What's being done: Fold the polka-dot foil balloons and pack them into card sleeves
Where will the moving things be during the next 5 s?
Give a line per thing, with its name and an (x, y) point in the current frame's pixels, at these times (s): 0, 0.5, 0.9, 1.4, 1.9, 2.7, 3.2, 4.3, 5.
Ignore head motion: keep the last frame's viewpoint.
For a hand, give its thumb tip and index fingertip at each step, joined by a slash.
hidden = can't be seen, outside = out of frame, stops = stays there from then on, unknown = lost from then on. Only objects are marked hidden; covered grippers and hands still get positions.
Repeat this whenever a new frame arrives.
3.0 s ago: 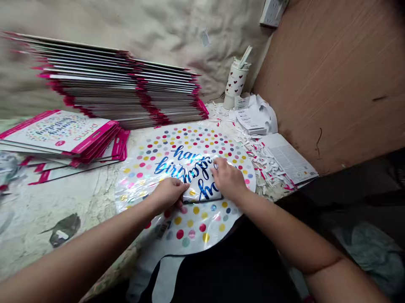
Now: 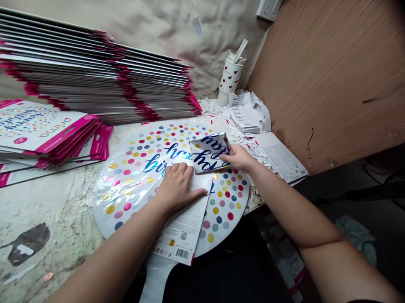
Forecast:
polka-dot foil birthday balloon: (209, 153) (211, 167) (206, 168) hidden hidden hidden hidden hidden hidden
white and pink card sleeve: (185, 219) (187, 226) (187, 224) (190, 222) (192, 193) (193, 212) (191, 212) (168, 195) (163, 191)
left hand: (206, 191)/(193, 176) (200, 182)/(198, 185) (196, 178)/(195, 181) (192, 177)/(192, 178) unknown
right hand: (219, 159)/(218, 155) (221, 169)/(221, 165) (200, 167)/(203, 162) unknown

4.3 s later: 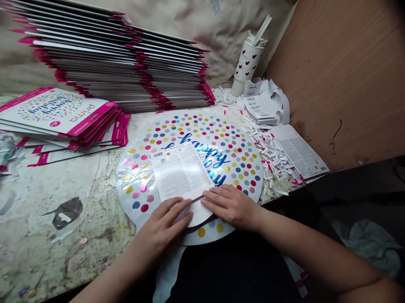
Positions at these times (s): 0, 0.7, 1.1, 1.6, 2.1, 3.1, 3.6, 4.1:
white and pink card sleeve: (182, 180) (180, 176) (184, 172) (193, 170) (222, 183) (44, 112) stops
polka-dot foil birthday balloon: (193, 164) (193, 164) (193, 164) (193, 164) (193, 164) (191, 174) (194, 165) (197, 164)
left hand: (181, 226)/(195, 217) (163, 203)/(160, 200) (170, 199)/(172, 201) (180, 199)/(180, 204) (172, 217)/(182, 198) (198, 248)/(213, 233) (169, 218)/(173, 225) (178, 213)/(178, 217)
right hand: (216, 209)/(203, 204) (206, 200)/(188, 183) (191, 208)/(186, 198) (192, 195)/(191, 201) (223, 192)/(212, 174) (210, 169)/(206, 165) (230, 206)/(215, 212) (191, 204)/(193, 204)

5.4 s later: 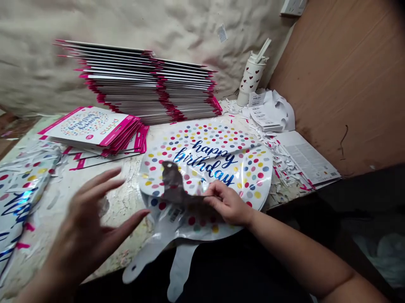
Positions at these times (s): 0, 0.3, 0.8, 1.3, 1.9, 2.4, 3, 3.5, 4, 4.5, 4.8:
polka-dot foil birthday balloon: (206, 173) (196, 167) (201, 171) (205, 155) (198, 168) (197, 171) (203, 174) (208, 177) (208, 178) (207, 174) (183, 152)
left hand: (138, 208)/(123, 177) (162, 210)/(181, 200) unknown
right hand: (206, 199)/(209, 199) (236, 214)/(220, 191) (261, 190)/(249, 183) (249, 157)/(254, 163) (251, 159)/(256, 163) (244, 149)/(251, 150) (245, 150)/(251, 150) (237, 202)/(240, 195) (246, 166)/(249, 153) (223, 140)/(239, 124) (170, 194)/(155, 174)

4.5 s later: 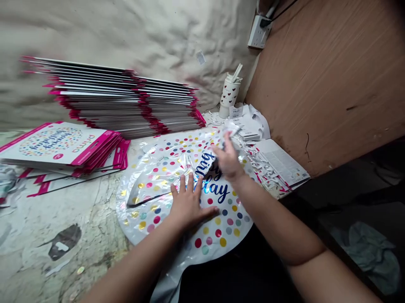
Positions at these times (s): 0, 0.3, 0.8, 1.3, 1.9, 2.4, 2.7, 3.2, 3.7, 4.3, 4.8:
polka-dot foil birthday balloon: (193, 187) (168, 167) (159, 166) (206, 121) (179, 190) (185, 178) (197, 167) (195, 173) (178, 172) (173, 176) (177, 201)
right hand: (206, 153)/(220, 137) (155, 213)/(138, 192) (159, 201)/(153, 185) (219, 128)/(218, 125) (192, 220)/(180, 213) (190, 198)/(180, 193) (233, 146)/(235, 141) (239, 151)/(241, 150) (159, 201)/(151, 189) (175, 203)/(168, 192) (206, 198)/(196, 193)

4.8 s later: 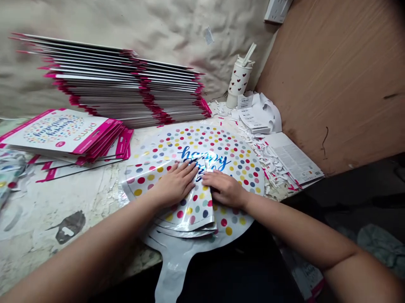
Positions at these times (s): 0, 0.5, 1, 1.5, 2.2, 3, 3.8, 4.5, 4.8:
polka-dot foil birthday balloon: (178, 194) (178, 195) (179, 195) (184, 197) (173, 191) (168, 190) (214, 217) (209, 182) (209, 186)
left hand: (195, 184)/(199, 169) (189, 187)/(191, 169) (191, 172)/(194, 161) (202, 182)/(202, 165) (146, 205)/(152, 185) (186, 223)/(183, 196) (194, 218)/(212, 208) (204, 184)/(196, 195) (195, 181)/(191, 186)
right hand: (209, 192)/(199, 187) (219, 198)/(205, 201) (220, 197)/(208, 202) (220, 200)/(213, 204) (202, 163)/(207, 172) (195, 183)/(191, 163) (227, 209)/(212, 207) (221, 176)/(218, 164) (206, 194)/(206, 173)

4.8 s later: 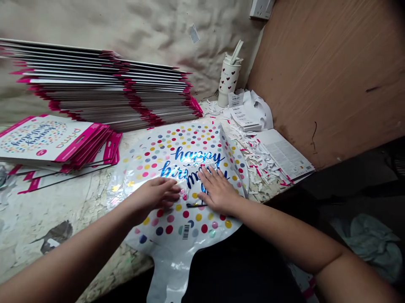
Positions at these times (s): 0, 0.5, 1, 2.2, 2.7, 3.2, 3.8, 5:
polka-dot foil birthday balloon: (201, 187) (204, 181) (228, 198) (214, 156) (218, 151) (216, 166) (214, 185) (180, 170)
white and pink card sleeve: (285, 154) (285, 154) (301, 144) (204, 175) (182, 187) (179, 208) (167, 207) (186, 156)
left hand: (184, 183)/(182, 189) (204, 186)/(198, 185) (219, 199)/(224, 186) (194, 182)/(191, 186) (176, 212)/(179, 195) (197, 193)/(200, 193) (197, 193)/(198, 194) (187, 185)/(173, 155)
right hand: (198, 195)/(198, 174) (219, 193)/(210, 176) (329, 165)/(322, 156) (214, 156)/(213, 153) (220, 150)/(218, 148) (219, 165)/(219, 160) (214, 183)/(213, 177) (193, 184)/(189, 161)

